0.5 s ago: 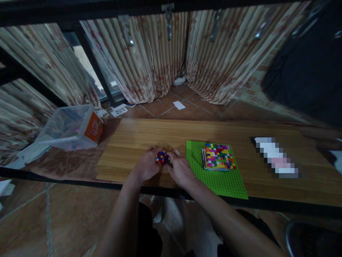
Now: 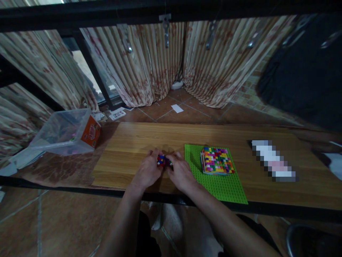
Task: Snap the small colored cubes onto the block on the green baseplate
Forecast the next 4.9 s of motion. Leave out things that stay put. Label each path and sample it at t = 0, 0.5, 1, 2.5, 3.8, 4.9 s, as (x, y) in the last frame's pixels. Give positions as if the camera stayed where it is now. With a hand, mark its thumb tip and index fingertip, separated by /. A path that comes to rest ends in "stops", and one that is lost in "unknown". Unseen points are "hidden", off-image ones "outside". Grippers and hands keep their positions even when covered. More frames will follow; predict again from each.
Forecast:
pile of small colored cubes: (163, 161) (166, 160) (167, 160) (168, 154) stops
left hand: (159, 167)/(164, 158) (160, 166)/(165, 158) (164, 160)/(169, 159) (210, 146)/(214, 145) stops
right hand: (170, 167)/(163, 160) (172, 166)/(166, 157) (173, 165)/(166, 160) (250, 143)/(247, 142) (231, 146)/(228, 140) (213, 148)/(212, 144)

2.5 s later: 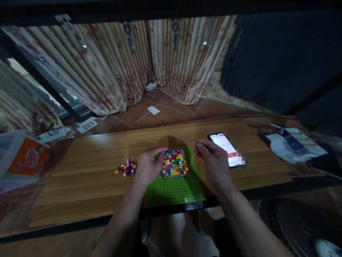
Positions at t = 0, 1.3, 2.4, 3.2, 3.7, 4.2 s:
right hand: (197, 144)/(196, 142) (184, 148)/(182, 142) (168, 154)/(168, 149) (166, 154)/(168, 150) (170, 153)/(170, 147) (168, 147)/(166, 151)

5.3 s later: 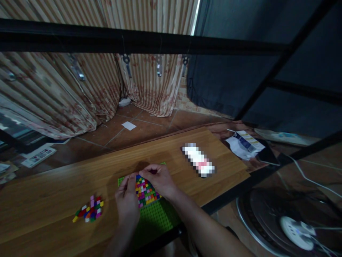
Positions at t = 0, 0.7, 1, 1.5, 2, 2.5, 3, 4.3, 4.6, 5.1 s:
left hand: (137, 174)/(139, 175) (140, 174)/(140, 176) (141, 175)/(139, 176) (141, 174)/(139, 176) (141, 173)/(140, 176) (141, 174)/(140, 175) (142, 174)/(142, 176) (123, 178)/(124, 175) (134, 179)/(134, 181) (131, 176)/(135, 179)
right hand: (139, 173)/(140, 176) (139, 172)/(140, 176) (139, 172)/(140, 176) (141, 169)/(142, 177) (141, 170)/(141, 177) (141, 171)/(141, 177) (141, 170)/(143, 177) (149, 171)/(147, 170) (138, 185)/(133, 181) (144, 176)/(138, 176)

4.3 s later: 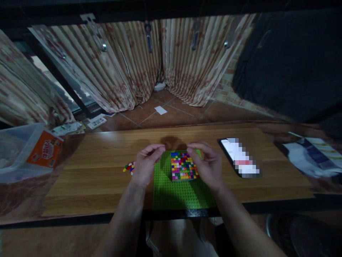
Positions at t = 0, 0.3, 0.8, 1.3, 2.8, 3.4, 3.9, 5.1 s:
left hand: (165, 149)/(164, 147) (176, 152)/(174, 154) (174, 149)/(174, 152) (172, 148)/(170, 148) (182, 151)/(182, 150) (178, 146)/(185, 147) (150, 154)/(151, 152) (152, 164)/(151, 159)
right hand: (189, 150)/(187, 148) (178, 158)/(175, 153) (184, 152)/(178, 151) (184, 153)/(180, 153) (185, 152)/(180, 151) (191, 144)/(186, 147) (200, 141)/(196, 144) (196, 143)/(191, 144)

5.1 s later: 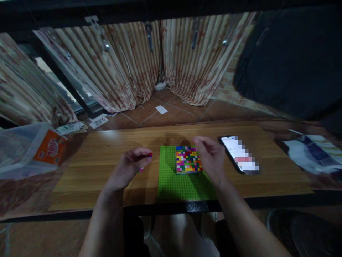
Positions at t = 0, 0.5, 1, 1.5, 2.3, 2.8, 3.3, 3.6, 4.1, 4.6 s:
small magenta cube: (151, 155) (172, 151) (175, 151) (177, 149) hidden hidden hidden hidden hidden hidden
left hand: (153, 160)/(152, 155) (173, 155)/(172, 147) (177, 153)/(177, 149) (180, 152)/(181, 154) (175, 147)/(173, 150) (176, 148)/(175, 150) (177, 148)/(176, 151) (176, 149)/(176, 151) (177, 145)/(176, 154) (179, 146)/(180, 155)
right hand: (196, 140)/(191, 140) (173, 158)/(172, 152) (180, 153)/(175, 151) (179, 150)/(175, 149) (193, 145)/(189, 144) (187, 147)/(185, 148) (185, 148)/(183, 148) (184, 148)/(183, 148) (187, 146)/(182, 141) (183, 148)/(179, 146)

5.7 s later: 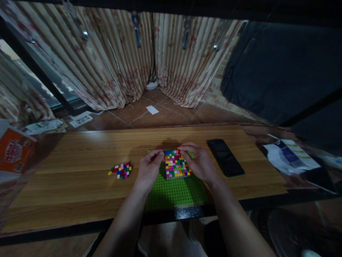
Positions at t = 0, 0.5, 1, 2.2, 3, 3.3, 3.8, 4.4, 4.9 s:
small purple cube: hidden hidden hidden (156, 155) (182, 148) stops
left hand: (167, 152)/(166, 154) (166, 154)/(167, 154) (166, 154)/(167, 154) (138, 141)/(159, 137) (165, 150)/(163, 147) (165, 151)/(164, 148) (166, 152)/(165, 149) (171, 157)/(170, 150) (171, 157)/(171, 152)
right hand: (181, 152)/(175, 151) (179, 152)/(177, 151) (178, 151)/(177, 150) (157, 159)/(154, 159) (183, 151)/(180, 149) (182, 152)/(179, 148) (182, 150)/(179, 146) stops

